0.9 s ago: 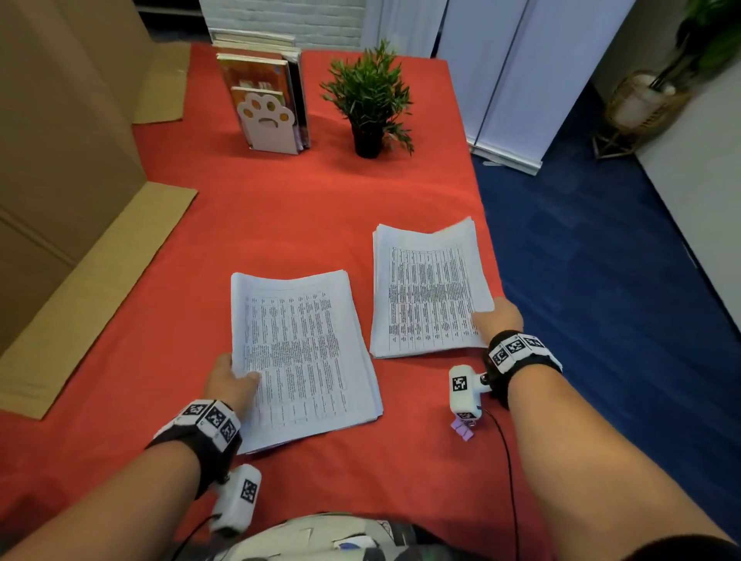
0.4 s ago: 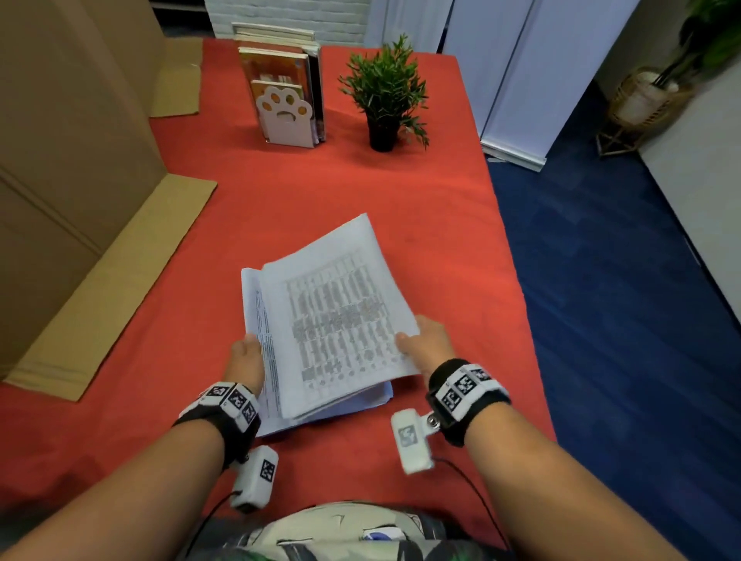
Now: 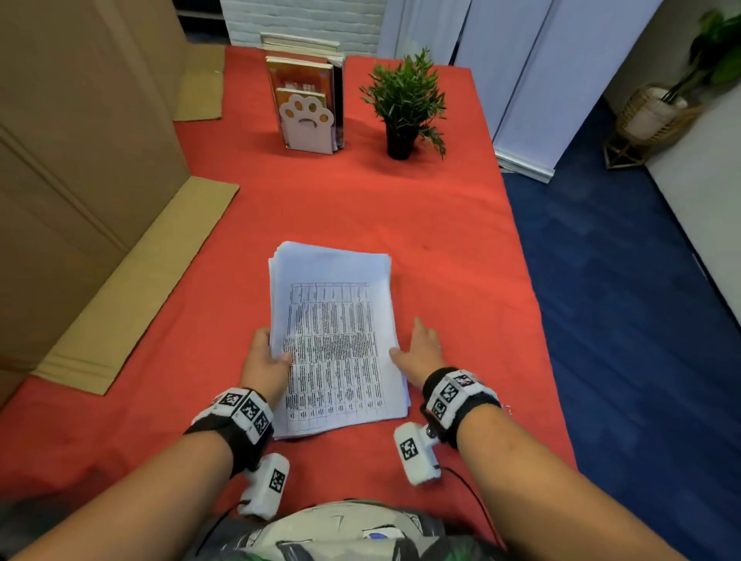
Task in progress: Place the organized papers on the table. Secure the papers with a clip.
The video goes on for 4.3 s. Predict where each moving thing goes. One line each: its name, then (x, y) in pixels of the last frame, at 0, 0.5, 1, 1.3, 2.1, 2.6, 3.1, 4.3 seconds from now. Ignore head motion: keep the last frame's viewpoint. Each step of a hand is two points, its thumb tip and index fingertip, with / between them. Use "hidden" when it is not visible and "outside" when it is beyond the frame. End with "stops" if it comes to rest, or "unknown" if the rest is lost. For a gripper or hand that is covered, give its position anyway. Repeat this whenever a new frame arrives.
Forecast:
stack of printed papers: (336, 339) (352, 301) (347, 306) (349, 304) (367, 304) (362, 304) (360, 378) (374, 395)
purple binder clip: (497, 415) (497, 415) (497, 415) (497, 415) (497, 415) (497, 415) (497, 415) (409, 291)
left hand: (287, 354)/(285, 334) (300, 308)/(288, 280) (293, 264)/(277, 258) (307, 312)/(282, 265) (302, 243)/(301, 251) (322, 312)/(318, 296) (329, 353)/(321, 336) (344, 363)/(340, 356)
right hand: (391, 349)/(415, 319) (405, 308)/(415, 277) (421, 281)/(421, 232) (404, 307)/(416, 264) (414, 304)/(425, 275) (406, 312)/(404, 305) (488, 350)/(475, 347) (422, 285)/(411, 279)

